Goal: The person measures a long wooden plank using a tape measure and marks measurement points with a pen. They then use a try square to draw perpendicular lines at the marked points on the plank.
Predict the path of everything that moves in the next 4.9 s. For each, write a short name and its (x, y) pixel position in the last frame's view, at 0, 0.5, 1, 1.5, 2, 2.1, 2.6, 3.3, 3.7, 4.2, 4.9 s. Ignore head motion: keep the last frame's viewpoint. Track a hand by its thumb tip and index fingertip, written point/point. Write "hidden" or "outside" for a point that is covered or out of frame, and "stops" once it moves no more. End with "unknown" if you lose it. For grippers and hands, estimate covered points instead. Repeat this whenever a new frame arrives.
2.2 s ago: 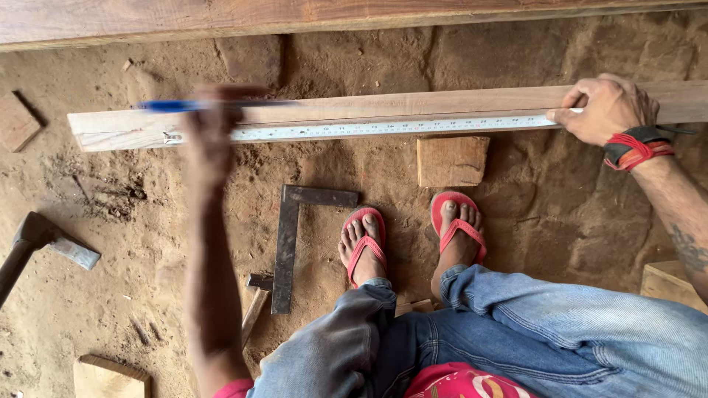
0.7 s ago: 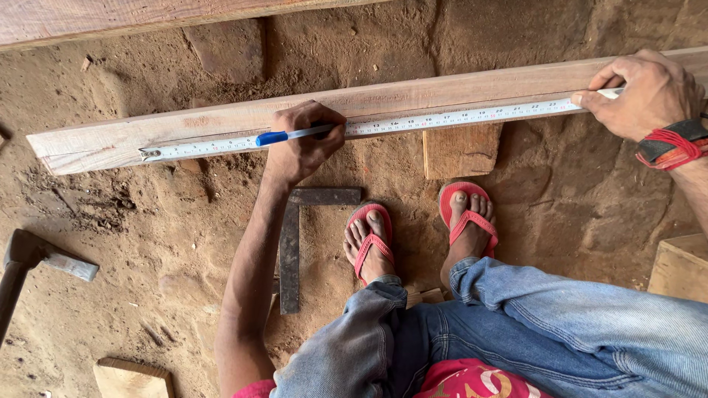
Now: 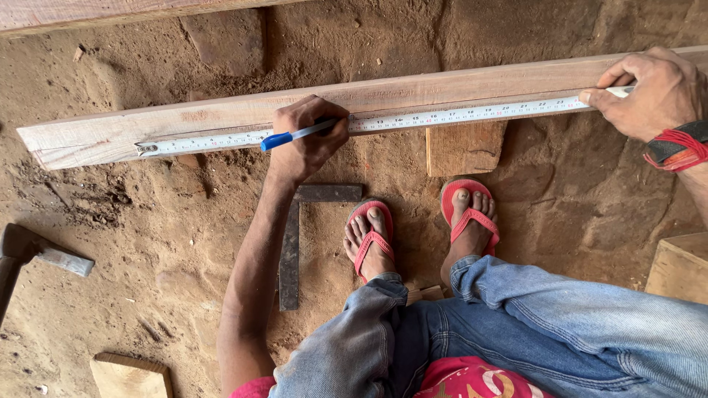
blue ballpoint pen: (301, 133) (302, 129) (293, 123) (306, 131) (293, 134) (291, 133) (292, 132) (295, 133) (298, 137) (319, 144) (300, 125)
left hand: (343, 116)/(341, 116) (343, 117)/(342, 117) (338, 113)/(340, 107) (350, 116)/(353, 111) (332, 116)/(335, 110) (330, 115)/(334, 109) (332, 115)/(336, 108) (334, 115)/(337, 110) (340, 118)/(342, 111) (365, 124)/(368, 120) (340, 107)/(344, 103)
right hand: (591, 100)/(613, 94) (591, 101)/(614, 93) (584, 102)/(603, 96) (580, 103)/(599, 100) (578, 100)/(597, 96) (578, 100)/(597, 95) (578, 101)/(595, 96) (577, 102)/(595, 99) stops

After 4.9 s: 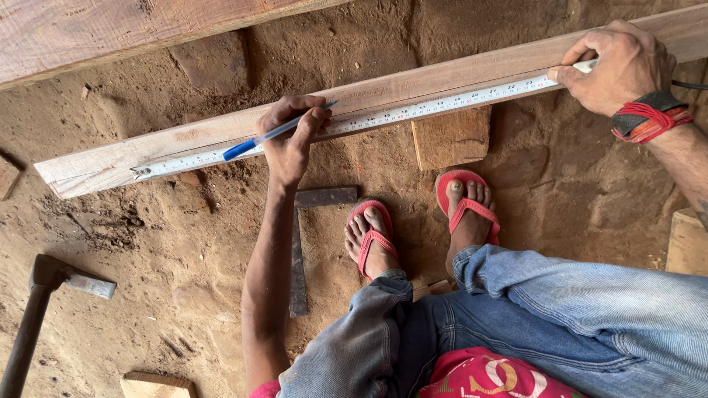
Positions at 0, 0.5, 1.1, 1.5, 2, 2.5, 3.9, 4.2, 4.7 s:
blue ballpoint pen: (278, 132) (287, 137) (292, 137) (283, 138) hidden hidden hidden hidden hidden
white tape measure: (387, 116) (388, 117) (387, 119) (426, 130) (418, 132) (420, 126) (413, 123) stops
left hand: (315, 110)/(319, 105) (330, 120)/(330, 119) (331, 122)/(332, 121) (347, 136)/(346, 125) (326, 129)/(324, 121) (290, 132)/(288, 126) (280, 133)/(276, 128) stops
right hand: (560, 78)/(578, 72) (560, 77)/(576, 73) (559, 84)/(577, 80) (555, 99)/(570, 97) (532, 96)/(548, 95) (529, 97)/(546, 95) stops

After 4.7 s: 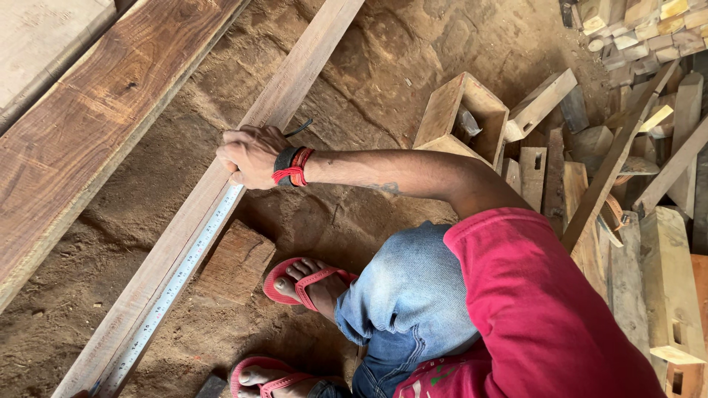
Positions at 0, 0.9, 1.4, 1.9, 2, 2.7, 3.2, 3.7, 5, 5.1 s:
white tape measure: (184, 271) (186, 269) (182, 268) (187, 271) (188, 271) (186, 272) (169, 309) (186, 278) (187, 283) (187, 284)
left hand: (114, 371)/(108, 372) (111, 366)/(106, 367) (110, 366)/(104, 367) (106, 371)/(99, 373) (105, 370)/(98, 373) (106, 375)/(99, 376) (124, 382)/(117, 378) (99, 368)/(97, 361) stops
right hand: (237, 176)/(241, 168) (238, 173)/(241, 166) (236, 174)/(240, 166) (241, 171)/(244, 165) (241, 171)/(244, 165) (239, 171)/(243, 165) (238, 178)/(240, 169) (246, 162)/(252, 154) (254, 161)/(257, 154) (255, 161)/(258, 154)

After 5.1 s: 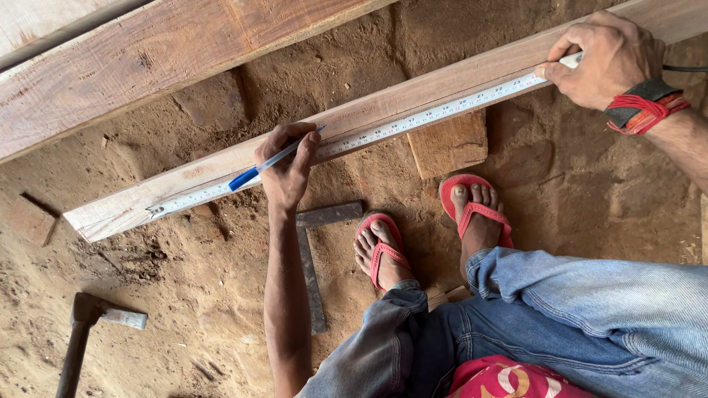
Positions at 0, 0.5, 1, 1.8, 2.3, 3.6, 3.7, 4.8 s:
blue ballpoint pen: (275, 159) (279, 163) (299, 165) (338, 152) stops
left hand: (313, 136)/(313, 130) (317, 136)/(317, 132) (338, 141)/(342, 137) (377, 130)/(376, 128) stops

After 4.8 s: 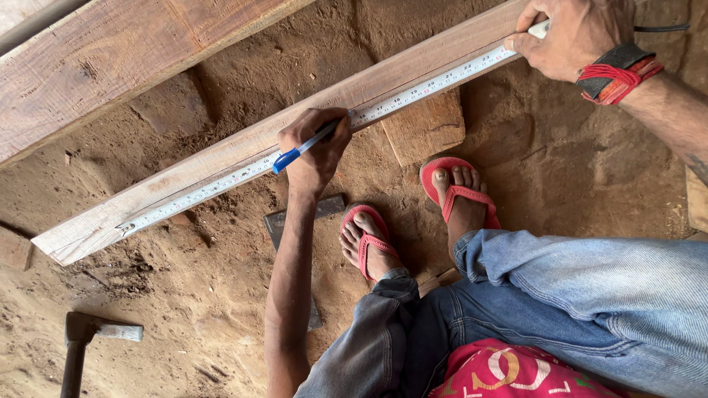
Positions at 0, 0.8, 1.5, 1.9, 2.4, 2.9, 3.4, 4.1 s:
blue ballpoint pen: (306, 145) (288, 147) (294, 145) (295, 146) (296, 145) (243, 229) (297, 291) (317, 261)
white tape measure: (366, 115) (363, 119) (362, 117) (362, 118) (362, 117) (340, 128) (380, 132) (504, 115)
dark metal try square: (274, 224) (274, 224) (274, 224) (274, 224) (274, 224) (274, 224) (280, 248) (322, 156)
left hand: (345, 121)/(342, 116) (330, 123)/(333, 121) (334, 123)/(334, 121) (334, 123)/(333, 120) (334, 122)/(334, 119) (262, 183)/(267, 172) (300, 268)/(276, 273) (340, 232)/(307, 219)
right hand: (513, 45)/(531, 36) (515, 46)/(531, 35) (512, 44)/(529, 35) (514, 44)/(530, 38) (512, 45)/(530, 36) (510, 46)/(526, 32) (516, 71)/(536, 57) (444, 166)/(449, 105)

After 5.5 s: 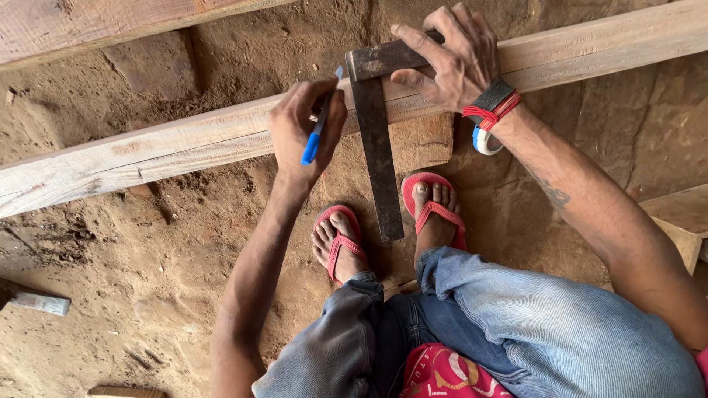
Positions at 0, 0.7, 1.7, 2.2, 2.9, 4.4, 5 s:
blue ballpoint pen: (322, 117) (343, 150) (307, 188) (297, 158) (325, 125) (252, 201) (262, 178)
dark metal try square: (371, 111) (369, 111) (367, 116) (364, 115) (364, 114) (318, 123) (314, 124)
left hand: (336, 95)/(333, 86) (352, 126)/(353, 119) (327, 160)/(323, 148) (316, 135)/(311, 120) (342, 109)/(337, 92) (260, 180)/(254, 162) (270, 160)/(260, 139)
right hand: (401, 85)/(403, 31) (400, 84)/(410, 40) (395, 91)/(399, 36) (393, 87)/(406, 46) (392, 87)/(398, 40) (349, 97)/(349, 45) (346, 101)/(335, 39)

